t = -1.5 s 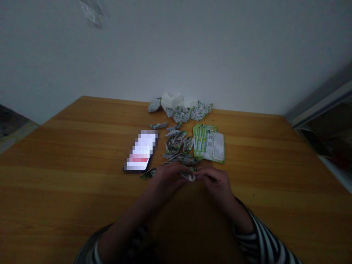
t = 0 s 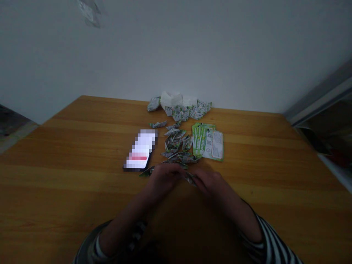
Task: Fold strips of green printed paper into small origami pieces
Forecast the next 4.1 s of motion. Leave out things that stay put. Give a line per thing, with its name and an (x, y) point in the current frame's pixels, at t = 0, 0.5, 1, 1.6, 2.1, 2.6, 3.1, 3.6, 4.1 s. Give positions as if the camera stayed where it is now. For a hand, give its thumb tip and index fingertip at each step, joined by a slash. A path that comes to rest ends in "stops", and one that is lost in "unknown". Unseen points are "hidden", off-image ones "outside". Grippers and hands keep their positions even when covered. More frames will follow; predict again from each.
folded green printed paper piece: (189, 177) (188, 169) (188, 170) (194, 168) (193, 175) (195, 183) (191, 177) (189, 171) (191, 172)
left hand: (182, 175)/(186, 180) (185, 173)/(185, 171) (182, 171)/(188, 172) (189, 173)/(192, 171) (188, 180)/(194, 176) (191, 187)/(196, 187) (185, 181)/(192, 179) (188, 174)/(183, 164) (186, 171)/(189, 172)
right hand: (193, 178)/(191, 179) (196, 175)/(195, 177) (194, 173)/(191, 172) (198, 171)/(200, 162) (197, 175)/(191, 170) (197, 183)/(192, 186) (195, 179)/(189, 178) (192, 174)/(190, 179) (192, 172)/(193, 178)

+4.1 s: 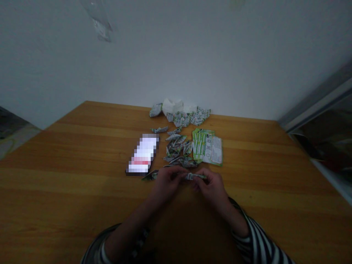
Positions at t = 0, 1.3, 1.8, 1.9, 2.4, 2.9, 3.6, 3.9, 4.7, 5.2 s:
green and white printed paper sheet: (212, 150) (212, 149) (212, 150) (213, 151) (183, 172) (197, 175) (199, 175) (200, 175) (201, 189) (192, 181)
left hand: (187, 175)/(190, 176) (180, 166)/(177, 149) (181, 165)/(178, 150) (180, 166)/(177, 151) (183, 165)/(185, 160) (182, 168)/(194, 170) (191, 175)/(199, 174) (191, 173)/(199, 174) (195, 184)/(203, 189) (184, 166)/(184, 170)
right hand: (193, 176)/(194, 182) (210, 163)/(206, 154) (211, 162)/(207, 156) (215, 158)/(210, 154) (195, 192)/(185, 190) (204, 173)/(203, 173) (206, 173)/(207, 178) (207, 173)/(206, 176) (203, 178)/(204, 178) (200, 179)/(197, 189)

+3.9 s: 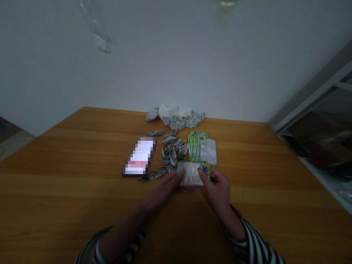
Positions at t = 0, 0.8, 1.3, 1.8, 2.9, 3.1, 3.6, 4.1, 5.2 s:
green and white printed paper sheet: (194, 174) (195, 186) (186, 180) (191, 174) (192, 170) (191, 166) (192, 168) (189, 168) (195, 188)
left hand: (186, 172)/(194, 173) (189, 181)/(197, 187) (179, 166)/(180, 170) (190, 176)/(193, 175) (183, 176)/(186, 172) (182, 174)/(183, 173) (186, 172)/(179, 167) (184, 169)/(179, 177) (192, 180)/(186, 172)
right hand: (200, 172)/(200, 176) (197, 177)/(198, 177) (194, 178)/(192, 189) (200, 175)/(195, 183) (200, 176)/(198, 174) (198, 176)/(198, 178) (198, 172)/(204, 181) (195, 174)/(201, 182) (195, 179)/(199, 189)

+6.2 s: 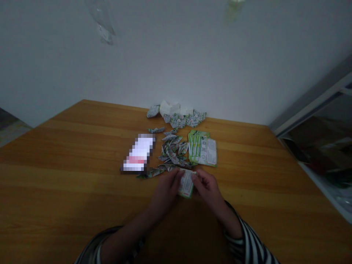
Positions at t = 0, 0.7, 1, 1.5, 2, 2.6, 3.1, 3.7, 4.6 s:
green and white printed paper sheet: (187, 183) (185, 172) (185, 185) (185, 189) (188, 185) (187, 177) (190, 188) (187, 192) (187, 188)
left hand: (184, 173)/(183, 183) (181, 167)/(182, 172) (184, 173)/(183, 182) (184, 177)/(188, 176) (187, 176)/(185, 182) (182, 173)/(180, 179) (187, 184)/(184, 188) (188, 181)/(183, 186) (186, 178)/(183, 183)
right hand: (192, 176)/(196, 187) (193, 176)/(190, 187) (194, 190)/(189, 173) (192, 192)/(191, 189) (191, 181)/(192, 182) (193, 176)/(196, 176) (197, 183)/(194, 189) (194, 190)/(195, 197) (190, 183)/(188, 190)

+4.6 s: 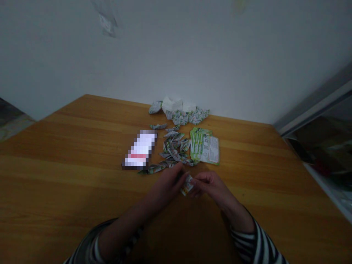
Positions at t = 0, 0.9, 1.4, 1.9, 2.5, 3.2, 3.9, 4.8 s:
green and white printed paper sheet: (188, 185) (190, 184) (191, 180) (194, 174) (191, 168) (190, 166) (196, 166) (198, 170)
left hand: (187, 175)/(184, 180) (188, 176)/(187, 181) (189, 173)/(186, 184) (186, 170)/(186, 178) (185, 171)/(187, 157) (183, 172)/(182, 169) (188, 172)/(186, 172) (190, 171)/(185, 167)
right hand: (192, 180)/(189, 187) (190, 177)/(194, 184) (194, 173)/(192, 177) (186, 178)/(185, 179) (199, 175)/(194, 171) (195, 173)/(194, 172) (197, 173)/(197, 175) (196, 170)/(203, 167)

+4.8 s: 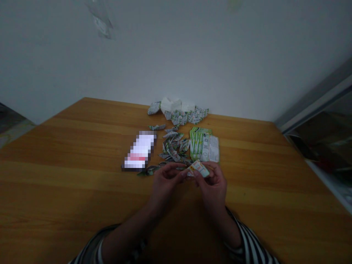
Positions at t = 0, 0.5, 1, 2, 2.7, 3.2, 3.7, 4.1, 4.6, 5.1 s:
green and white printed paper sheet: (198, 170) (194, 169) (183, 189) (191, 174) (188, 167) (190, 174) (193, 179) (188, 184) (187, 175) (195, 170)
left hand: (190, 171)/(185, 168) (185, 168)/(186, 159) (189, 173)/(186, 164) (185, 179)/(186, 177) (187, 170)/(182, 168) (188, 171)/(185, 180) (187, 175)/(192, 167) (188, 176)/(186, 186) (189, 171)/(191, 175) (191, 175)/(195, 173)
right hand: (196, 170)/(203, 167) (196, 171)/(198, 157) (183, 204)/(177, 181) (197, 179)/(197, 176) (191, 174)/(192, 171) (195, 173)/(196, 175) (197, 177)/(196, 175) (192, 181)/(188, 182) (190, 176)/(188, 169) (194, 170)/(192, 173)

